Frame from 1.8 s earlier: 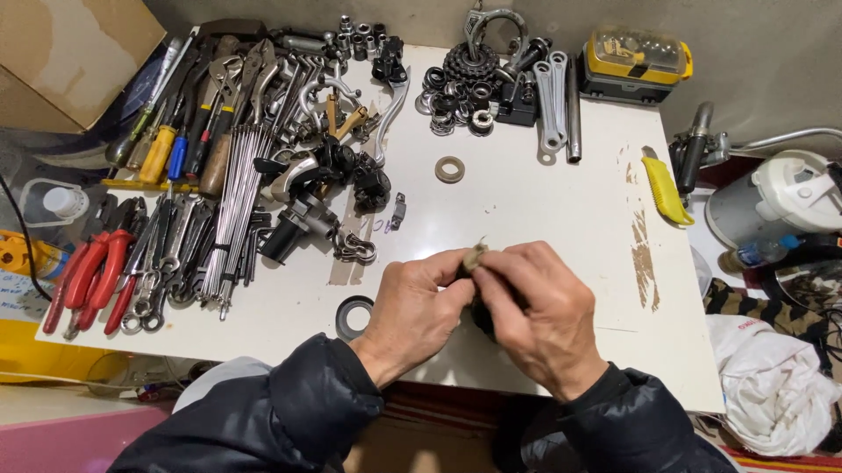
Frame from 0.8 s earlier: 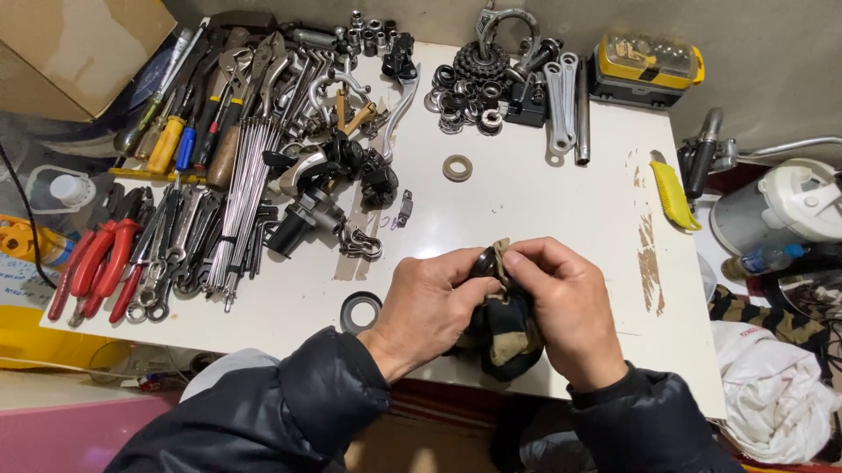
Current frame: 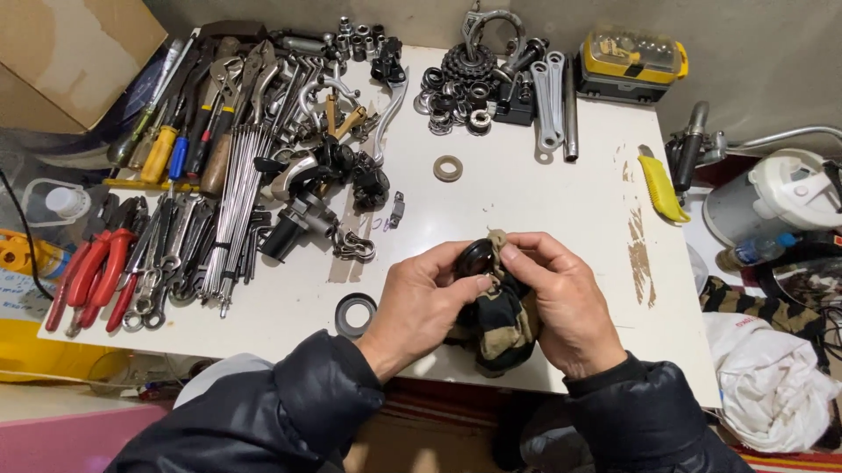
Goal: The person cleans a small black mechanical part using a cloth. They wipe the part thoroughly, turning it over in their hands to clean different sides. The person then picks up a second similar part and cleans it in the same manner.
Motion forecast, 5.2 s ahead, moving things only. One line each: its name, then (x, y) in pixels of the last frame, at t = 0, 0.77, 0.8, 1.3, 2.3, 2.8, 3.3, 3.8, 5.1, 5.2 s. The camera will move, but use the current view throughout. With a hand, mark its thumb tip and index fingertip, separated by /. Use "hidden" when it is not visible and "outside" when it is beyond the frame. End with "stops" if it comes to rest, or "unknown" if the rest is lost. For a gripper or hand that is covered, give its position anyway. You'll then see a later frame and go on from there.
camouflage cloth: (499, 319) (493, 312) (493, 314) (493, 319) (480, 317) (479, 318) (485, 317) (487, 328) (486, 336) (482, 335)
left hand: (491, 277)/(492, 243) (483, 273)/(490, 256) (483, 274)/(491, 257) (483, 275)/(492, 256) (468, 282)/(481, 291) (470, 285)/(489, 279) (477, 279)/(493, 272) (481, 280)/(495, 261) (476, 281)/(492, 269) (469, 281)/(493, 269)
right hand: (503, 245)/(497, 236) (497, 256)/(489, 259) (497, 257)/(489, 259) (499, 256)/(490, 259) (483, 275)/(475, 272) (481, 277)/(479, 272) (485, 271)/(481, 266) (492, 257)/(490, 257) (492, 263)/(492, 260) (486, 281)/(487, 273)

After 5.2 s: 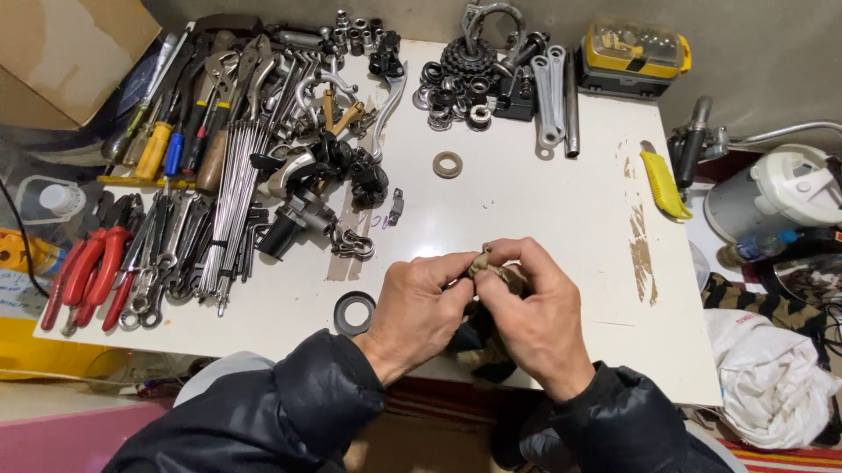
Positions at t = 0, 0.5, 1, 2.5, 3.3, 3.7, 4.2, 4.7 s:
black ring-shaped part: (474, 266) (478, 266) (474, 263) (486, 260) (475, 262) (477, 243) (452, 233) (461, 232)
camouflage cloth: (482, 334) (492, 329) (486, 329) (500, 324) (489, 329) (500, 309) (481, 298) (523, 221)
left hand: (469, 280)/(493, 268) (487, 279)/(495, 261) (480, 277)/(496, 265) (493, 275)/(501, 253) (479, 272)/(492, 253) (488, 254)/(487, 233) (450, 234)/(457, 221) (469, 251)/(469, 229)
right hand: (486, 279)/(487, 272) (499, 261)/(502, 256) (495, 261)/(492, 253) (510, 255)/(510, 245) (492, 271)/(490, 259) (525, 232)/(530, 225) (483, 349)/(487, 284) (543, 206)/(536, 210)

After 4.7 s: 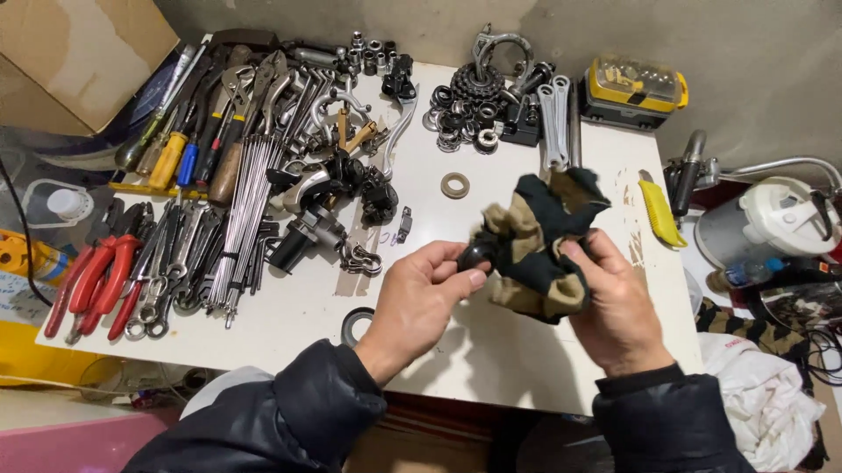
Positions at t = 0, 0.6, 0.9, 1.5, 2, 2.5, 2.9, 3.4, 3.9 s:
camouflage cloth: (539, 250) (482, 260) (481, 236) (491, 248) (482, 222) (490, 235) (504, 227) (508, 231) (491, 211)
left hand: (485, 275)/(483, 253) (455, 305)/(503, 283) (470, 274)/(489, 277) (481, 284)/(498, 282) (467, 273)/(474, 285) (487, 261)/(486, 282) (495, 260)/(495, 271) (494, 259)/(495, 275) (479, 261)/(482, 275)
right hand: (559, 237)/(552, 240) (494, 238)/(489, 267) (504, 224)/(483, 239) (518, 223)/(497, 247) (498, 224)/(482, 212) (501, 245)/(493, 217) (535, 211)/(503, 212) (508, 254)/(511, 231) (488, 236)/(490, 216)

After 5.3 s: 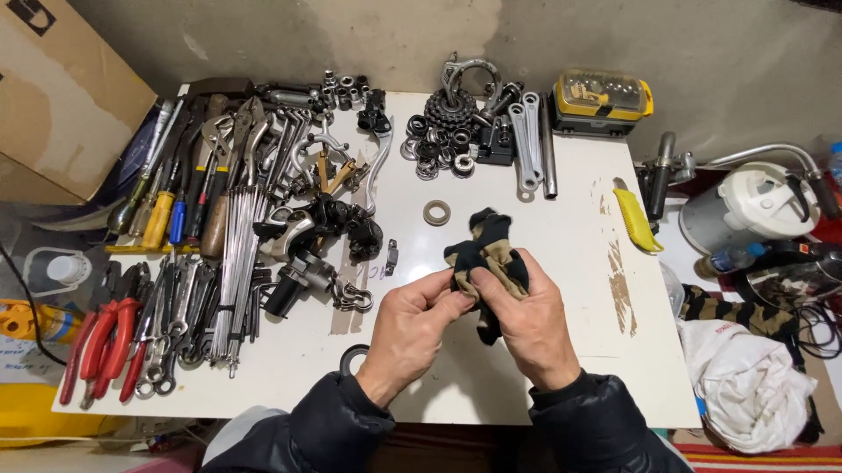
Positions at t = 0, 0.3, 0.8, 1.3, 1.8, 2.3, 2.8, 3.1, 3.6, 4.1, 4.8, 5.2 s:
camouflage cloth: (487, 264) (500, 265) (517, 254) (486, 253) (475, 265) (501, 260) (467, 274) (463, 279) (476, 270) (475, 278) (461, 279) (471, 278)
left hand: (472, 296)/(480, 270) (460, 274)/(465, 250) (459, 290)/(451, 269) (478, 294)/(482, 271) (465, 305)/(476, 309) (467, 299)/(472, 268) (450, 303)/(467, 309) (463, 304)/(471, 300) (464, 304)/(477, 278) (466, 300)/(478, 274) (456, 311)/(472, 290) (457, 316)/(473, 321)
right hand: (474, 273)/(477, 267) (502, 245)/(493, 253) (531, 230)/(505, 242) (496, 267)/(484, 256) (480, 273)/(474, 268) (511, 255)/(507, 243) (473, 273)/(464, 258) (463, 297)/(460, 272) (483, 271)/(480, 278) (486, 269)/(486, 288) (463, 303)/(459, 265) (475, 284)/(459, 257)

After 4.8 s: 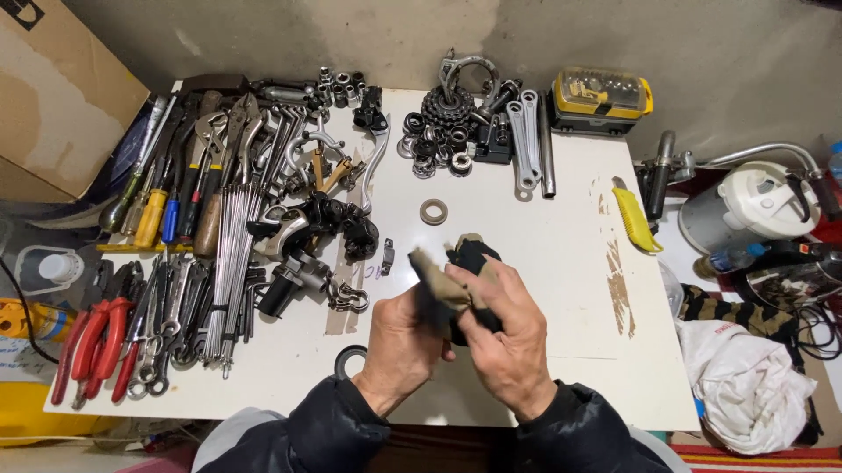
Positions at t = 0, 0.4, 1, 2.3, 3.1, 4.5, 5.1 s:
camouflage cloth: (455, 281) (465, 280) (468, 276) (470, 285) (467, 284) (473, 287) (474, 275)
left hand: (451, 313)/(466, 292) (452, 318)/(468, 323) (444, 319)/(471, 322) (468, 314)/(483, 296) (457, 325)/(442, 342) (459, 318)/(484, 303) (449, 321)/(471, 334)
right hand: (458, 306)/(453, 267) (470, 286)/(454, 258) (473, 292)/(461, 282) (483, 270)/(463, 268) (469, 299)/(458, 265) (477, 271)/(466, 275) (477, 280)/(475, 305)

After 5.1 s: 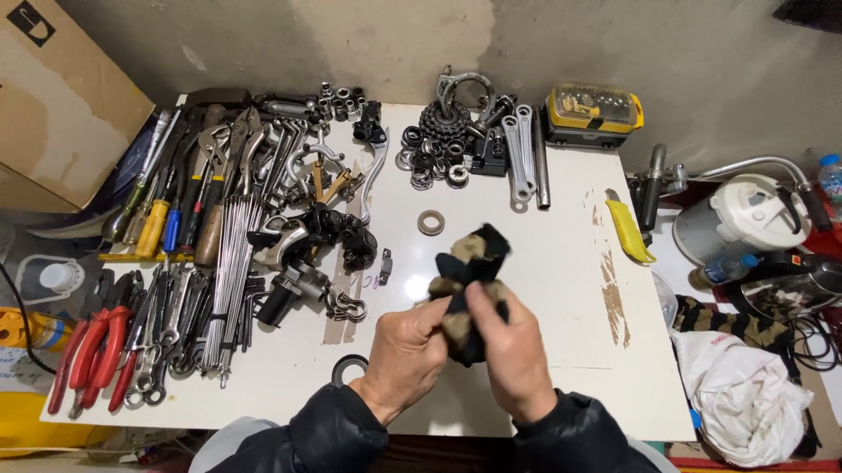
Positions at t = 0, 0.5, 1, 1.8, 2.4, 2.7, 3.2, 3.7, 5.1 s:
camouflage cloth: (470, 282) (459, 297) (452, 292) (451, 302) (468, 304) (457, 308) (472, 306) (466, 310) (449, 299)
left hand: (445, 328)/(467, 340) (472, 329)/(465, 343) (448, 317)/(459, 322) (448, 312)/(460, 324) (463, 311)/(471, 293) (453, 312)/(446, 336) (460, 321)/(461, 334) (453, 317)/(460, 328) (440, 330)/(444, 352)
right hand: (473, 287)/(470, 312) (473, 311)/(461, 277) (465, 305)/(453, 268) (458, 302)/(447, 277) (481, 291)/(465, 273) (461, 309)/(449, 283) (477, 305)/(470, 265) (475, 293)/(455, 277) (462, 318)/(444, 278)

